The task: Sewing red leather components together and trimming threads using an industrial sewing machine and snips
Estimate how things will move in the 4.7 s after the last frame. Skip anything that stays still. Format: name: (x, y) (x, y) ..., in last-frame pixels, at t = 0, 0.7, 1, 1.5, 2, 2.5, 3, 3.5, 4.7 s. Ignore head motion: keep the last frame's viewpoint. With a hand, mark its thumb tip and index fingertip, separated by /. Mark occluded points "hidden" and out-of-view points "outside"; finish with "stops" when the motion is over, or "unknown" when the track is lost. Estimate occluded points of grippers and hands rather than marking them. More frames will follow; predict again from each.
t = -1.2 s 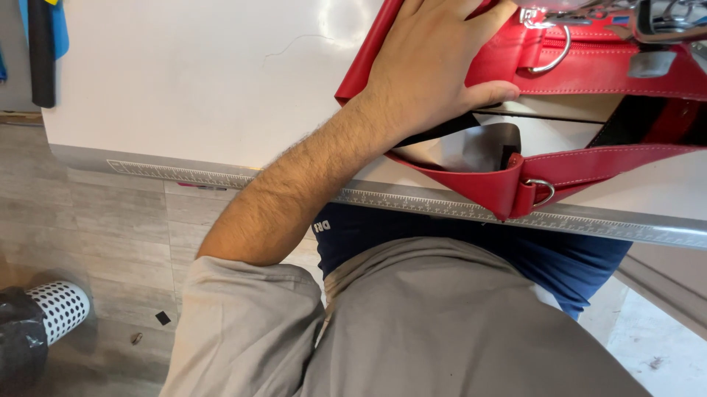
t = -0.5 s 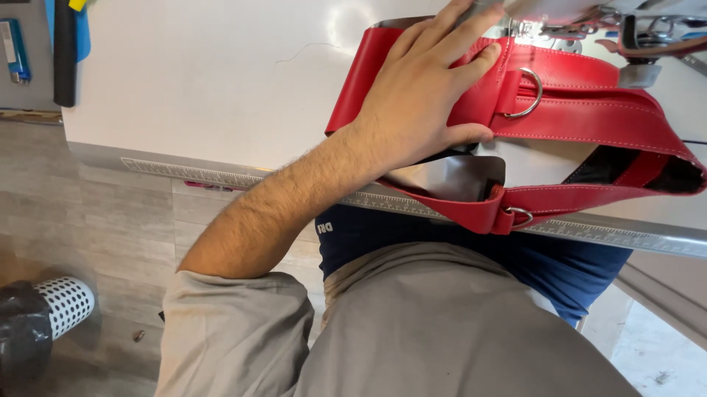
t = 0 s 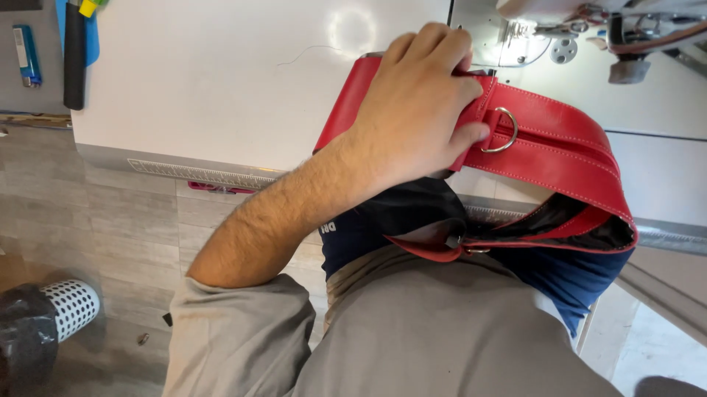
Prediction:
red leather bag piece with zipper and D-rings: (481, 143) (480, 132) (474, 135) (473, 140) (472, 145) (447, 182) (465, 179) (475, 191) (472, 192)
metal thread snips: hidden (576, 81) (546, 73) (511, 77) (614, 86) (569, 120) (531, 136) (487, 165) (561, 148)
left hand: (488, 134)/(462, 106) (476, 66)/(472, 79) (480, 65)/(477, 79) (481, 65)/(480, 78) (476, 69)/(476, 52) (454, 144)/(457, 120) (465, 121)/(463, 146) (436, 201)/(429, 214) (429, 173)/(413, 209)

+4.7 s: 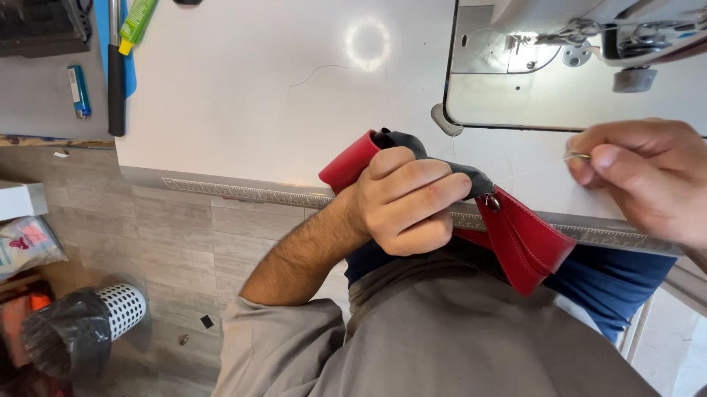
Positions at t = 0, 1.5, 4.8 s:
red leather bag piece with zipper and D-rings: (481, 210) (457, 174) (491, 191)
metal thread snips: (583, 157) outside hidden
left hand: (435, 192)/(422, 227) (462, 110)/(451, 100) (492, 122)/(482, 113)
right hand: (590, 150)/(565, 152) (630, 134)/(647, 99) (523, 222)/(575, 132)

